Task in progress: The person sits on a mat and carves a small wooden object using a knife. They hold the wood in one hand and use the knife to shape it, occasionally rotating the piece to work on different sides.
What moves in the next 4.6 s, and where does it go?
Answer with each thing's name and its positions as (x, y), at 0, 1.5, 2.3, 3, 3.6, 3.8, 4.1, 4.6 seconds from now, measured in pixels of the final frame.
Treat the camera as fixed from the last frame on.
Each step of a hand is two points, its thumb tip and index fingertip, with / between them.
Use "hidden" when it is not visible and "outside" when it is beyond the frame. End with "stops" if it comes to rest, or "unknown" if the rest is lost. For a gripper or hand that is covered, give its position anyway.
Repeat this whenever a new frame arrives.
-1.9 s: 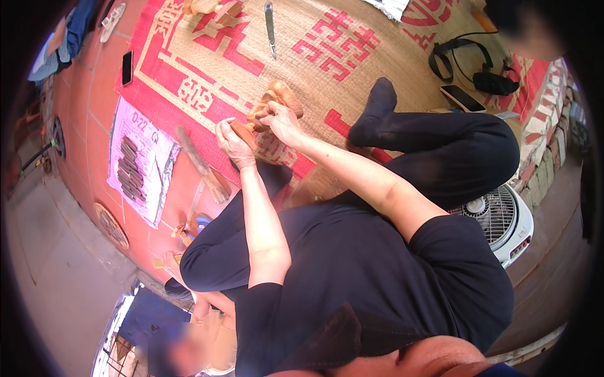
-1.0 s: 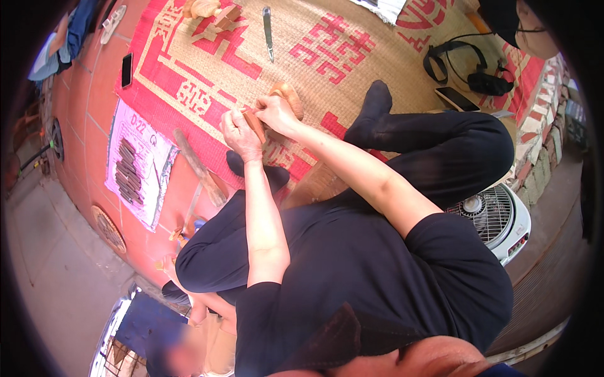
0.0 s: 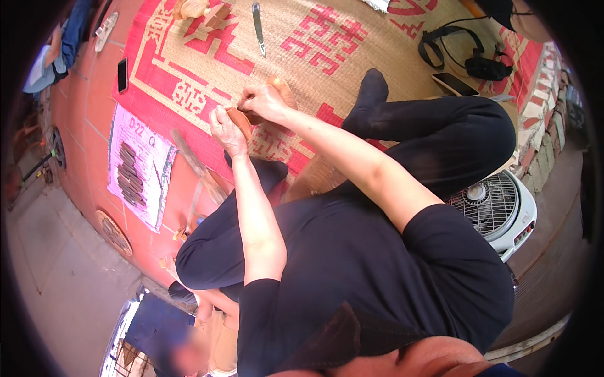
carved wooden figurine: (259, 107) (251, 110) (246, 111) (247, 112) (249, 104) stops
small thin carving blade: (239, 107) hidden (263, 110) (264, 111) (229, 117) (237, 125) (230, 115) (233, 117)
left hand: (218, 110)/(228, 111) (215, 113)/(226, 113) (205, 125)/(212, 124) (209, 126)/(216, 121) stops
right hand: (244, 109)/(244, 108) (253, 110)/(250, 110) (264, 119)/(264, 116) (265, 118)/(268, 114) (232, 117)/(233, 113) (243, 129)/(240, 125) (235, 118)/(234, 115) (235, 120)/(237, 118)

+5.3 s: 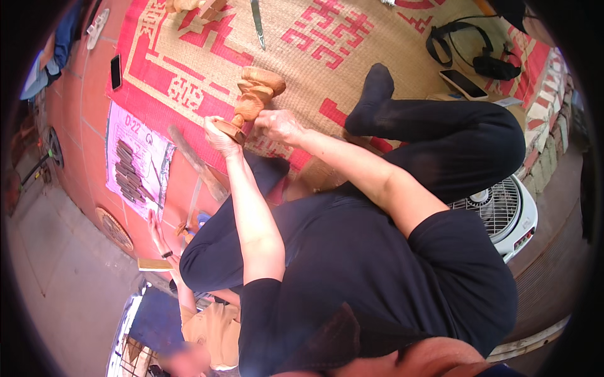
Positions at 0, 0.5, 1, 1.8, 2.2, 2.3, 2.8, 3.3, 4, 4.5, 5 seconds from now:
carved wooden figurine: (248, 104) (247, 103) (239, 99) (238, 95) (240, 96) (242, 94) (241, 95) (240, 93) (242, 95) (253, 101) (256, 103)
small thin carving blade: (256, 127) (258, 120) (258, 122) (259, 125) (251, 126) (260, 113) (253, 111) (237, 110) (263, 124) (274, 108) (263, 110)
left hand: (206, 119)/(217, 119) (206, 118)/(217, 119) (202, 124)/(213, 118) (203, 123)/(214, 115) (205, 124)/(213, 117) (207, 123)/(214, 117) (206, 122)/(217, 113) (204, 122)/(215, 113) (203, 122)/(214, 115) (210, 114)/(222, 113) (217, 113)/(231, 115)
right hand: (257, 128)/(255, 126) (257, 122)/(255, 119) (250, 120)/(252, 115) (258, 119)/(258, 116) (252, 124)/(252, 120) (254, 118)/(256, 112) (251, 114)/(254, 110) (241, 112)/(245, 106) (259, 123)/(263, 118) (271, 114)/(278, 109) (260, 118)/(265, 114)

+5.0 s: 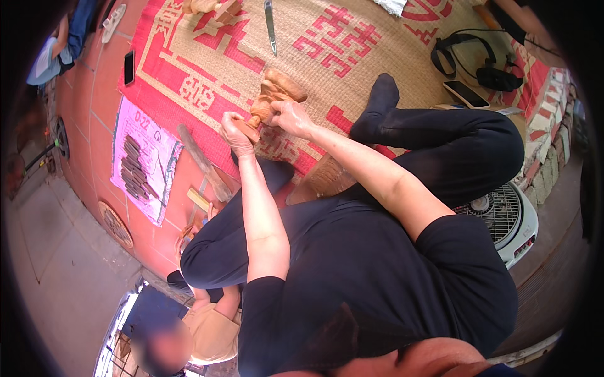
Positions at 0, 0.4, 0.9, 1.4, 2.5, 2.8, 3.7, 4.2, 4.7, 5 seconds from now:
carved wooden figurine: (264, 107) (271, 103) (280, 89) (283, 88) (286, 88) (279, 87) (280, 85) (279, 86) stops
left hand: (227, 115)/(240, 118) (238, 110)/(239, 110) (262, 81)/(262, 87) (263, 79)/(264, 84) (268, 73)/(269, 79) (267, 74)/(268, 80) (265, 73)/(266, 79) (260, 73)/(262, 79) (261, 75)/(262, 82) (253, 74)/(257, 79)
right hand: (268, 122)/(273, 119) (256, 111)/(254, 110) (269, 92)/(268, 94) (270, 89)/(270, 90) (280, 84)/(276, 84) (277, 86)/(277, 89) (277, 82)/(275, 85) (275, 84)/(273, 85) (275, 83)/(272, 88) (274, 89)/(271, 89)

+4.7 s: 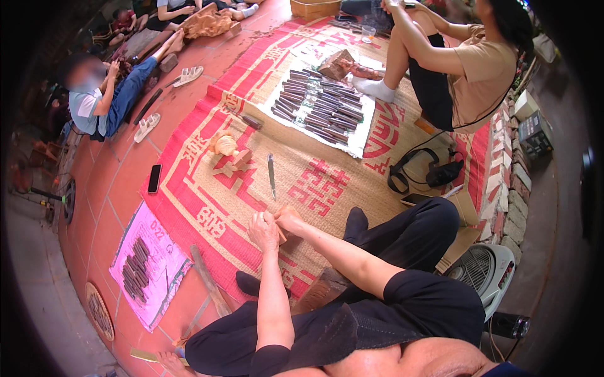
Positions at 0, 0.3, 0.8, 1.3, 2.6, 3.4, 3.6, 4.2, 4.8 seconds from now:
carved wooden figurine: (279, 224) (277, 224) (274, 223) (274, 223) (272, 218) (268, 214) stops
left hand: (267, 213)/(267, 219) (261, 212)/(262, 217) (255, 208)/(257, 216) (260, 208)/(260, 217) (261, 207)/(258, 216) (254, 201)/(256, 209) stops
right hand: (275, 222)/(273, 225) (275, 226)/(273, 226) (274, 225)/(272, 225) (273, 224)/(272, 223) (274, 217)/(273, 217) (270, 207)/(268, 206) (274, 211)/(271, 212) (272, 209)/(269, 209) (266, 205)/(263, 205)

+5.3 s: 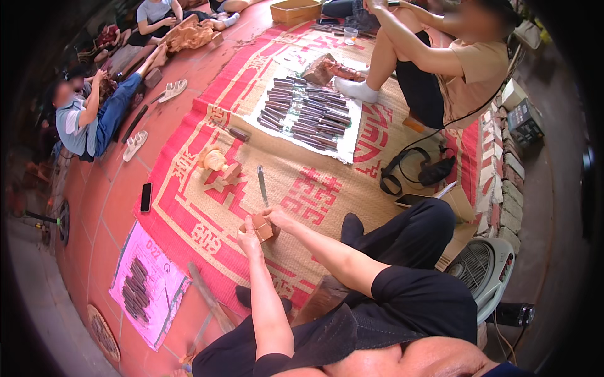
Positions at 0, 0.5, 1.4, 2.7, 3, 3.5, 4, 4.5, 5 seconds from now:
carved wooden figurine: (262, 227) (260, 227) (260, 229) (250, 244) (249, 248) (252, 250) (258, 253) (259, 251) (261, 248)
left hand: (246, 217)/(250, 223) (246, 217)/(251, 223) (245, 218)/(251, 223) (216, 261)/(230, 255) (216, 266)/(229, 258) (221, 264)/(239, 259) (233, 265)/(244, 261) (234, 257)/(243, 255) (232, 255)/(243, 257)
right hand: (261, 218)/(258, 219) (266, 224)/(264, 224) (266, 224)/(263, 225) (276, 239)/(275, 240) (274, 240)/(272, 242) (271, 243)/(273, 247) (269, 251)/(272, 253) (270, 249)/(272, 252) (274, 245)/(277, 248)

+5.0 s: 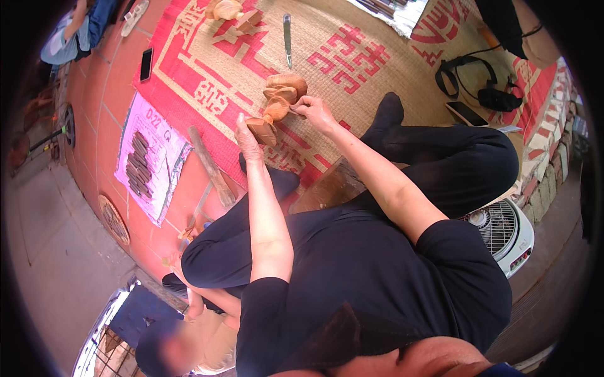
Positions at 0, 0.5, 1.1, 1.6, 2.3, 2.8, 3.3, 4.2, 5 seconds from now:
small thin carving blade: (292, 110) (296, 104) (284, 112) (273, 119) (277, 115) hidden hidden hidden hidden
left hand: (239, 116)/(253, 118) (237, 116)/(253, 118) (240, 120)/(256, 124) (238, 122)/(254, 125) (240, 118)/(257, 123) (243, 113)/(259, 117) (248, 103)/(266, 108) stops
right hand: (292, 107)/(296, 111) (295, 101)/(298, 107) (282, 109)/(283, 104) (277, 118)/(279, 116) (280, 116)/(281, 112) (288, 113)/(289, 108) (292, 104)/(293, 100) (288, 94)/(291, 92) (284, 100)/(287, 99)

